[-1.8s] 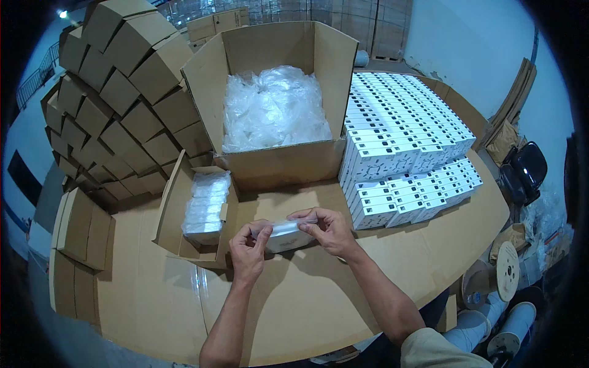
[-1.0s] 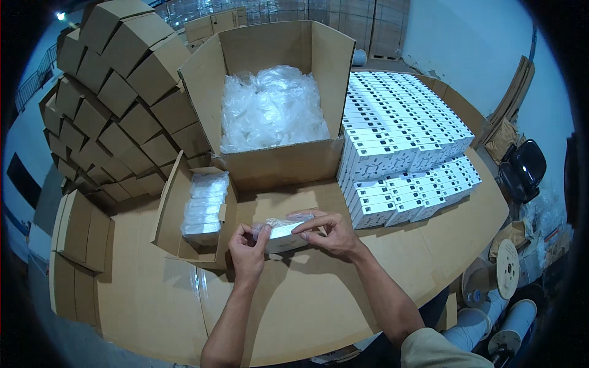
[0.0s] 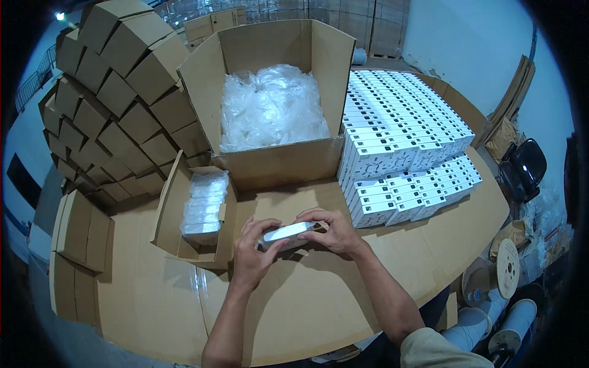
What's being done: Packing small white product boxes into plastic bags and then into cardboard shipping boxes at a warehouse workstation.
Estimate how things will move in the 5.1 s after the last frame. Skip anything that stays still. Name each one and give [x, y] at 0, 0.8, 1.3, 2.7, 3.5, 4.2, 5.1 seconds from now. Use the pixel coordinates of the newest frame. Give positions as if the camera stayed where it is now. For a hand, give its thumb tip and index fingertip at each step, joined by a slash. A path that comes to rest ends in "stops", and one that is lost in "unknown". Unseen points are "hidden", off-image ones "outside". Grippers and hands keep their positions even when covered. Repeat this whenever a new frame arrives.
white product box wrapped in clear plastic: [288, 236] [279, 210] [206, 229] [197, 241] stops
white product box with red logo: hidden hidden hidden hidden hidden [468, 145] [468, 169]
left hand: [283, 240]/[279, 226] [283, 260]/[259, 236] [288, 306]/[267, 282] [293, 279]/[275, 252] [285, 241]/[279, 218] [287, 237]/[277, 216] [283, 233]/[277, 213]
right hand: [301, 237]/[296, 222] [298, 218]/[298, 207] [235, 236]/[229, 218] [267, 251]/[254, 211] [442, 163]/[452, 137] [465, 158]/[469, 137] [477, 175]/[478, 162]

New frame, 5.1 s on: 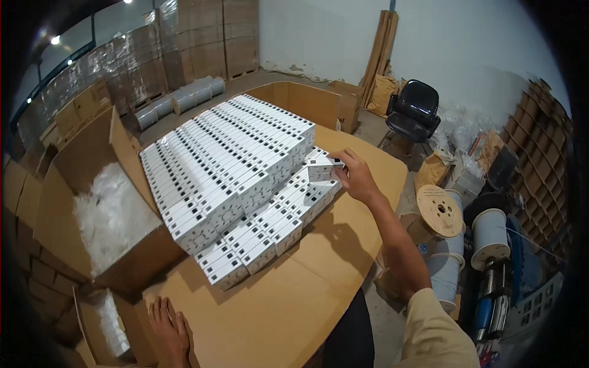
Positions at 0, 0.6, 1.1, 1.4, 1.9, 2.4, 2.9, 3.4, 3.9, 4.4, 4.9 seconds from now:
white product box with red logo: [324, 170] [201, 272] [156, 310] [159, 295] [169, 298] [171, 300] [170, 301] [163, 303] stops
clear plastic bag: hidden hidden hidden hidden hidden hidden hidden hidden hidden [102, 162] [102, 228]
left hand: [179, 315]/[166, 300] [173, 312]/[169, 303] [153, 310]/[161, 307] [168, 308]/[159, 298] [174, 311]/[164, 301] [174, 312]/[166, 303] [176, 317]/[160, 301] [116, 264]/[113, 258] [114, 187]/[106, 191] [93, 170]/[91, 173] [79, 227]/[83, 223]
right hand: [339, 168]/[334, 155] [230, 264]/[216, 250] [183, 308]/[169, 301] [190, 295]/[186, 287] [196, 295]/[192, 281] [198, 297]/[192, 282] [209, 296]/[190, 277] [209, 291]/[196, 279] [210, 293]/[201, 283] [208, 291]/[200, 283] [209, 287]/[200, 279]

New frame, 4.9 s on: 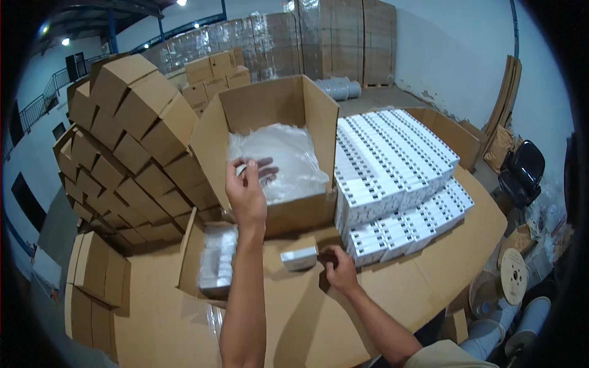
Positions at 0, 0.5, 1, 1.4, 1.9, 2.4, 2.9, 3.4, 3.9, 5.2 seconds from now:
clear plastic bag: [277, 172] [301, 281] [308, 285] [308, 288] [297, 282] [286, 280] [295, 283] [304, 286] [307, 292] [307, 296]
left hand: [252, 161]/[253, 159] [276, 276]/[275, 273] [287, 278]/[286, 275] [289, 278]/[285, 276] [273, 275]/[277, 284] [258, 275]/[265, 281] [270, 278]/[276, 283] [275, 280]/[280, 283] [285, 281]/[286, 282] [279, 277]/[285, 281]
right hand: [329, 261]/[326, 252] [329, 269]/[323, 258] [336, 262]/[326, 256] [321, 276]/[321, 275] [316, 279]/[322, 267] [313, 286]/[314, 279] [311, 282]/[310, 277] [323, 272]/[319, 269] [329, 266]/[322, 270] [329, 268]/[323, 278]

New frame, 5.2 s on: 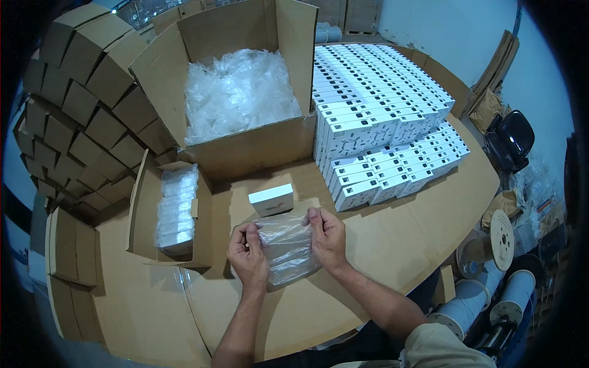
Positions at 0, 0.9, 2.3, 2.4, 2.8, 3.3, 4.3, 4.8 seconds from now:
clear plastic bag: [286, 247] [284, 240] [280, 241] [281, 241] [276, 241] [278, 239] [276, 239] [269, 233]
left hand: [250, 225]/[258, 229] [257, 226]/[261, 237] [280, 232]/[261, 227] [280, 233]/[260, 227] [279, 233]/[259, 227] [290, 237]/[261, 224] [288, 239]/[256, 223] [279, 234]/[246, 219]
right hand: [310, 210]/[304, 224] [317, 208]/[312, 200] [288, 217]/[290, 210] [289, 219]/[290, 213] [286, 227]/[285, 219] [279, 224]/[278, 217] [293, 207]/[280, 193] [300, 200]/[286, 181]

